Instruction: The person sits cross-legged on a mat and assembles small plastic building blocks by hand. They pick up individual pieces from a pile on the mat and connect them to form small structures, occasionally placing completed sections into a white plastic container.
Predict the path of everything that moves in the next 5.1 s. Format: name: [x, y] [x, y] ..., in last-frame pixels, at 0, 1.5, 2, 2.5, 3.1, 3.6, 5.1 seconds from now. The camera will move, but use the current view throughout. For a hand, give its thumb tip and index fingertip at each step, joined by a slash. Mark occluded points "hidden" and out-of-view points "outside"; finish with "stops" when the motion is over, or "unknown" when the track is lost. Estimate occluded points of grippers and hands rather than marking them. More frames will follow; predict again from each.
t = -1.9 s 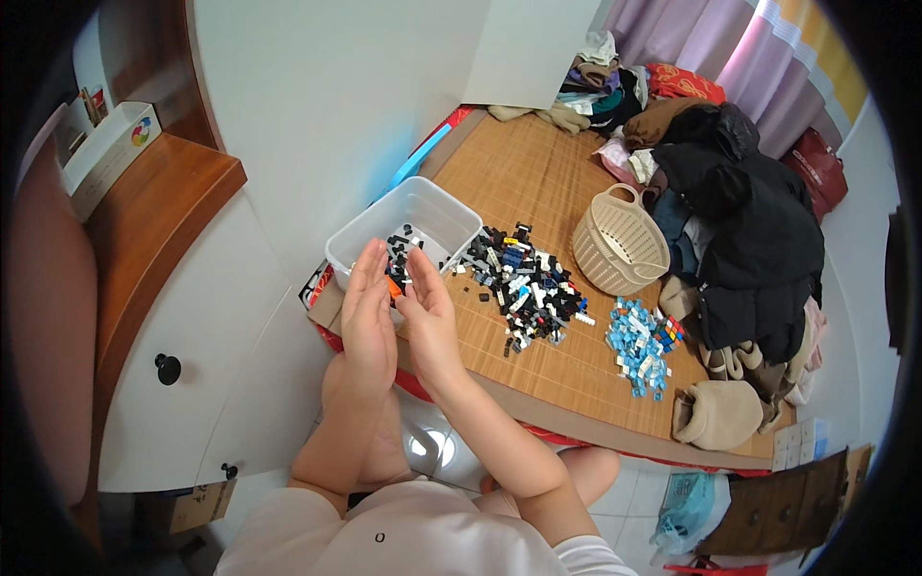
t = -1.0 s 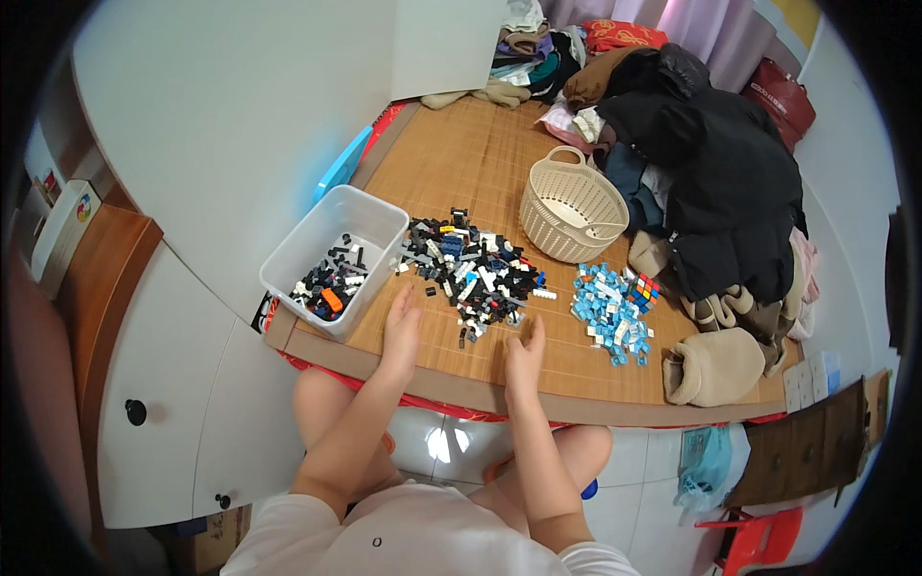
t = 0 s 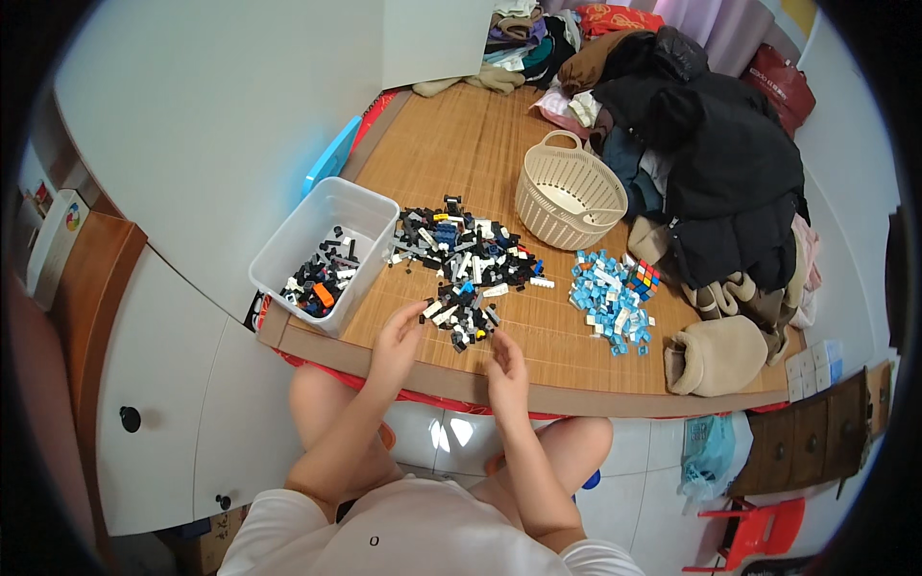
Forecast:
bunch of white and black blocks: [462, 331] [461, 336] [461, 338] [428, 316] [317, 273] hidden hidden
left hand: [423, 328]/[427, 306] [456, 353]/[456, 331] [453, 355]/[457, 330] [419, 348]/[420, 312] [305, 306]/[310, 267] [296, 307]/[298, 270] [446, 340]/[447, 318]
right hand: [489, 360]/[497, 331] [456, 365]/[470, 333] [456, 366]/[466, 333] [426, 355]/[435, 314] [322, 307]/[324, 271] [325, 309]/[325, 266] [451, 351]/[467, 325]

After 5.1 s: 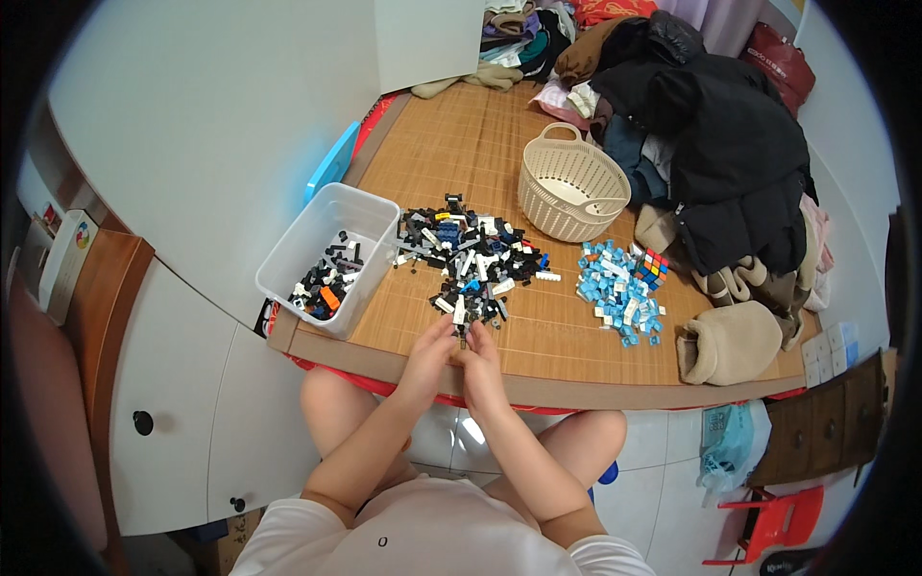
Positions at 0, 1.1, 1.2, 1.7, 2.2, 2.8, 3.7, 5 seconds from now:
bunch of black and grey blocks: [462, 331] [465, 333] [465, 335] [465, 338] [455, 322] [337, 267] hidden hidden
left hand: [453, 338]/[455, 317] [458, 343]/[460, 322] [457, 343]/[460, 322] [455, 349]/[459, 326] [441, 340]/[448, 312] [325, 301]/[328, 260] [291, 270]/[291, 243] [454, 341]/[455, 319]
right hand: [459, 349]/[475, 323] [459, 351]/[470, 323] [459, 351]/[469, 323] [463, 357]/[473, 327] [454, 352]/[464, 314] [342, 304]/[347, 259] [343, 247]/[330, 237] [480, 342]/[493, 317]

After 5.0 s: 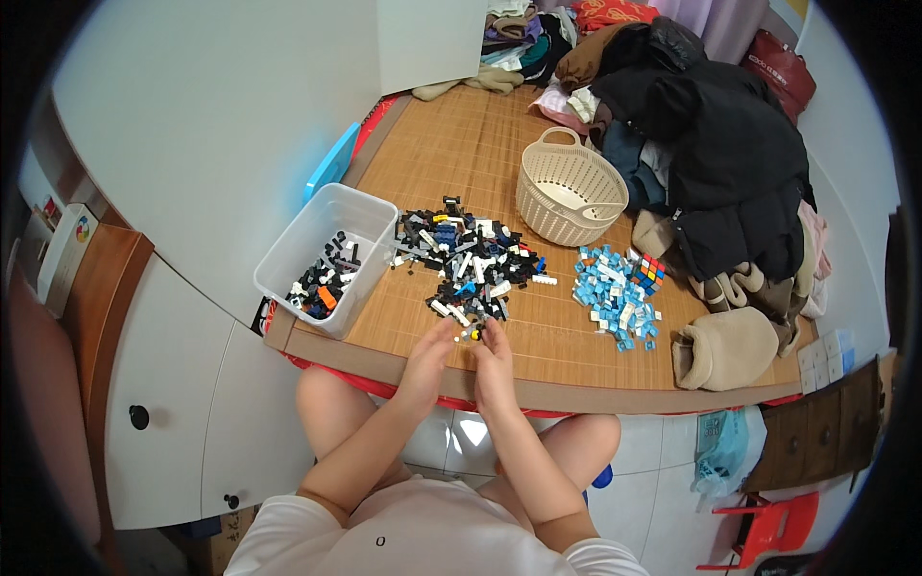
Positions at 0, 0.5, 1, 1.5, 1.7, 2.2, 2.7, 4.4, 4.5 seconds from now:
bunch of small black, grey and yellow blocks: [474, 333] [474, 338] [476, 336] [483, 348] [483, 348] [484, 346] [493, 343] hidden hidden
left hand: [450, 343]/[450, 321] [465, 342]/[465, 323] [472, 343]/[475, 323] [473, 346]/[475, 323] [474, 349]/[476, 326] [476, 349]/[480, 328] [479, 353]/[485, 324] [376, 332]/[377, 292] [389, 334]/[390, 296]
right hand: [475, 344]/[489, 319] [469, 351]/[483, 321] [472, 347]/[484, 320] [470, 351]/[481, 322] [473, 351]/[483, 323] [480, 352]/[488, 325] [488, 353]/[500, 319] [410, 343]/[420, 298] [422, 347]/[434, 304]

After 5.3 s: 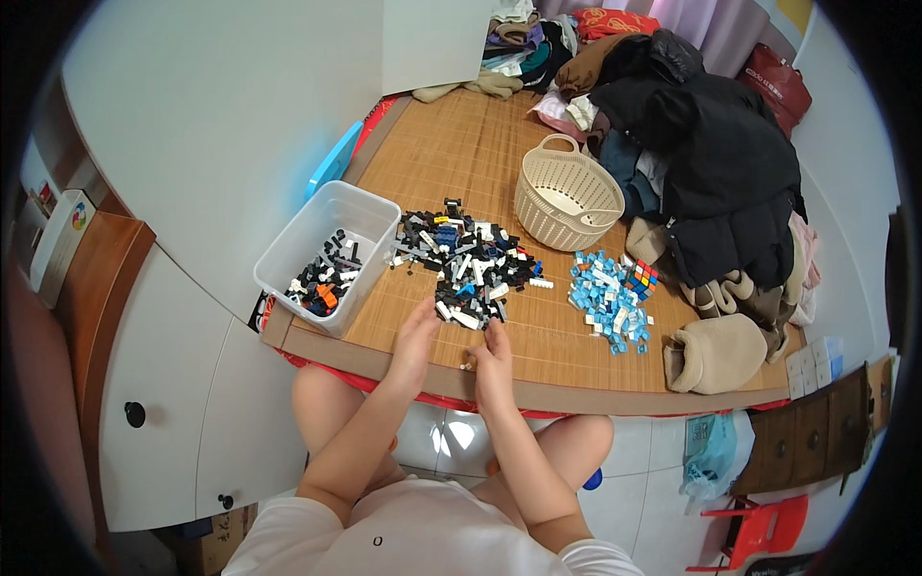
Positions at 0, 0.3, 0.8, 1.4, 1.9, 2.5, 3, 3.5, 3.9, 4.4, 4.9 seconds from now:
bunch of white bricks: [465, 320] [465, 320] [459, 320] [463, 327] [463, 327] [465, 324] [466, 330] [462, 324] [393, 291] [318, 283] hidden
left hand: [436, 319]/[434, 298] [449, 329]/[446, 307] [453, 330]/[451, 305] [442, 344]/[444, 320] [444, 340]/[443, 315] [455, 337]/[462, 321] [455, 346]/[461, 323] [456, 348]/[456, 317] [389, 325]/[386, 284] [317, 314]/[311, 280] [333, 325]/[331, 286]
right hand: [474, 346]/[491, 319] [462, 347]/[481, 319] [456, 346]/[471, 319] [471, 376]/[462, 365] [470, 360]/[488, 327] [453, 352]/[470, 322] [459, 353]/[472, 325] [459, 358]/[472, 323] [399, 336]/[407, 283] [327, 319]/[335, 273] [349, 324]/[358, 277]

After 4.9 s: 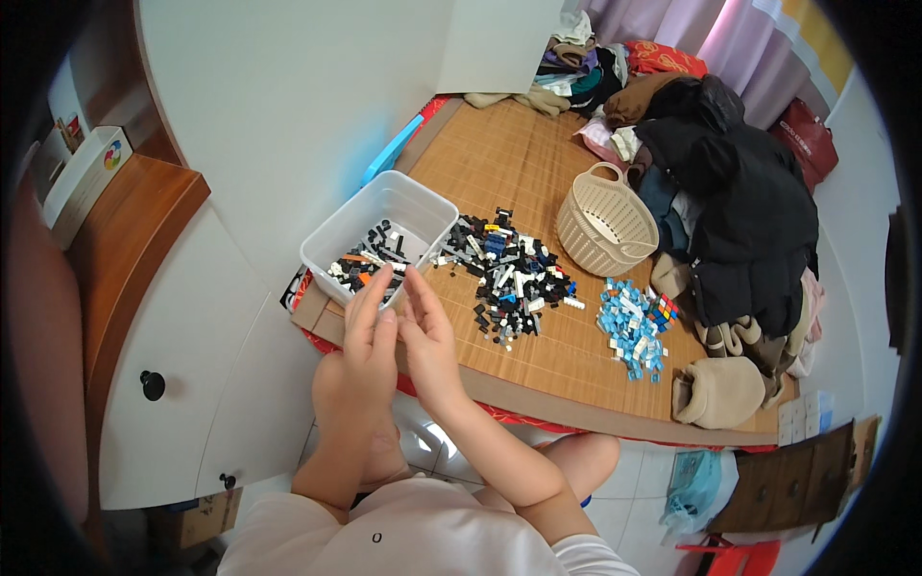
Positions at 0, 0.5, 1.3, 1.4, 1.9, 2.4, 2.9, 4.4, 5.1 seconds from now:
left hand: [385, 316]/[387, 277] [469, 333]/[466, 310] [489, 340]/[488, 317] [490, 340]/[489, 318] [490, 342]/[492, 320] [490, 344]/[496, 323] [491, 346]/[499, 324] [349, 288]/[353, 251] [477, 344]/[477, 325]
right hand: [400, 318]/[413, 271] [510, 375]/[532, 346] [491, 351]/[509, 324] [490, 351]/[509, 326] [493, 355]/[508, 330] [494, 357]/[508, 330] [498, 360]/[510, 331] [410, 280]/[393, 257] [496, 374]/[515, 351]

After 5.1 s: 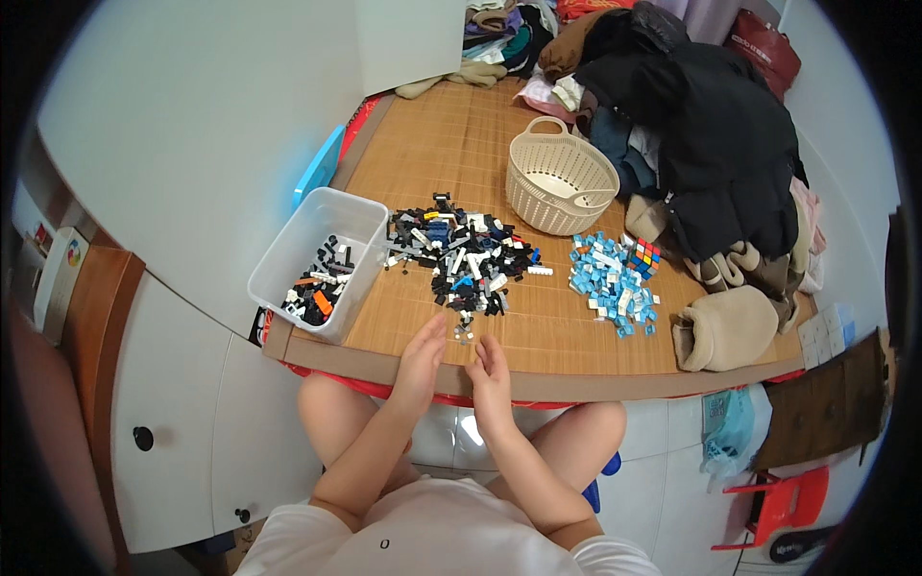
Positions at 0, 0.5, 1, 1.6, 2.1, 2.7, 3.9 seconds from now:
bunch of tiny grey and white blocks: [464, 330] [469, 329] [467, 327] [469, 324] [468, 324] [410, 301] hidden
left hand: [441, 338]/[441, 318] [456, 329]/[459, 314] [456, 330]/[461, 313] [457, 335]/[463, 314] [455, 336]/[461, 315] [399, 324]/[406, 289] [324, 316]/[325, 280]
right hand: [469, 364]/[487, 336] [459, 345]/[474, 314] [463, 341]/[475, 315] [467, 346]/[477, 316] [467, 346]/[475, 318] [425, 331]/[430, 288] [361, 316]/[362, 279]

